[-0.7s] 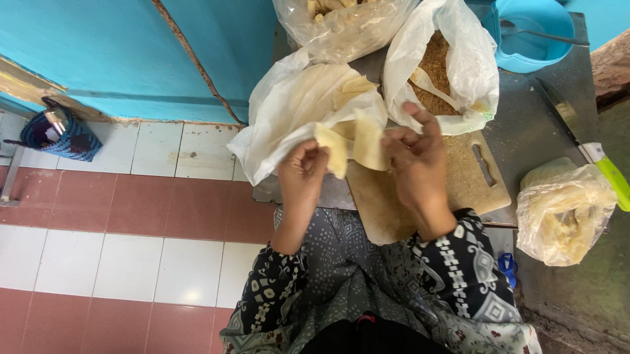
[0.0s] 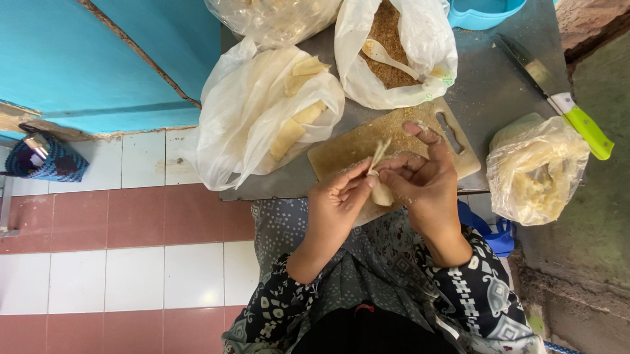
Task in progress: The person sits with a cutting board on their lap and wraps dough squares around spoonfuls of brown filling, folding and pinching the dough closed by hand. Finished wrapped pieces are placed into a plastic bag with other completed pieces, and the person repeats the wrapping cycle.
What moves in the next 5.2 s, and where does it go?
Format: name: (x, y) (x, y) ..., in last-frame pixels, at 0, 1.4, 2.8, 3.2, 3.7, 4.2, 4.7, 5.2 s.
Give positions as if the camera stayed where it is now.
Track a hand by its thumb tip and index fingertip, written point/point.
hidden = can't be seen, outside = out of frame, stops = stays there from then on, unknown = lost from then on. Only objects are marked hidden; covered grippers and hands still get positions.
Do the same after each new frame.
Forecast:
pale dough square: (380, 187) (374, 175) (386, 182) (378, 187) (392, 169) (387, 179) (374, 189) (379, 185)
pale dough piece with ragged edge: (380, 159) (442, 126) stops
left hand: (372, 182)/(370, 159) (355, 165)/(359, 161) (354, 201)/(357, 192) (350, 194)/(352, 179) (362, 186)/(355, 180) (370, 171)/(360, 170) (363, 183)/(352, 172) (354, 179)/(346, 181)
right hand: (383, 174)/(407, 128) (429, 165)/(466, 122) (425, 181)/(431, 146) (411, 191)/(379, 167) (431, 181)/(410, 154) (417, 206)/(416, 179) (413, 201)/(378, 179) (423, 199)/(387, 172)

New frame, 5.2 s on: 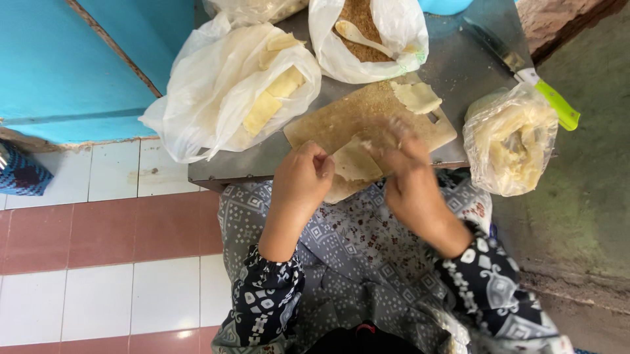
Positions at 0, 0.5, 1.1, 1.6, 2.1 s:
pale dough square: (356, 160) (352, 161) (345, 173) (352, 167) (356, 165)
left hand: (331, 158)/(323, 161) (328, 162)/(321, 162) (320, 176)/(314, 164) (326, 172)/(319, 163) (332, 169)/(328, 162)
right hand: (401, 171)/(363, 143) (394, 194)/(366, 169) (509, 152)/(515, 133) (386, 56)/(387, 54) (391, 29)/(386, 25)

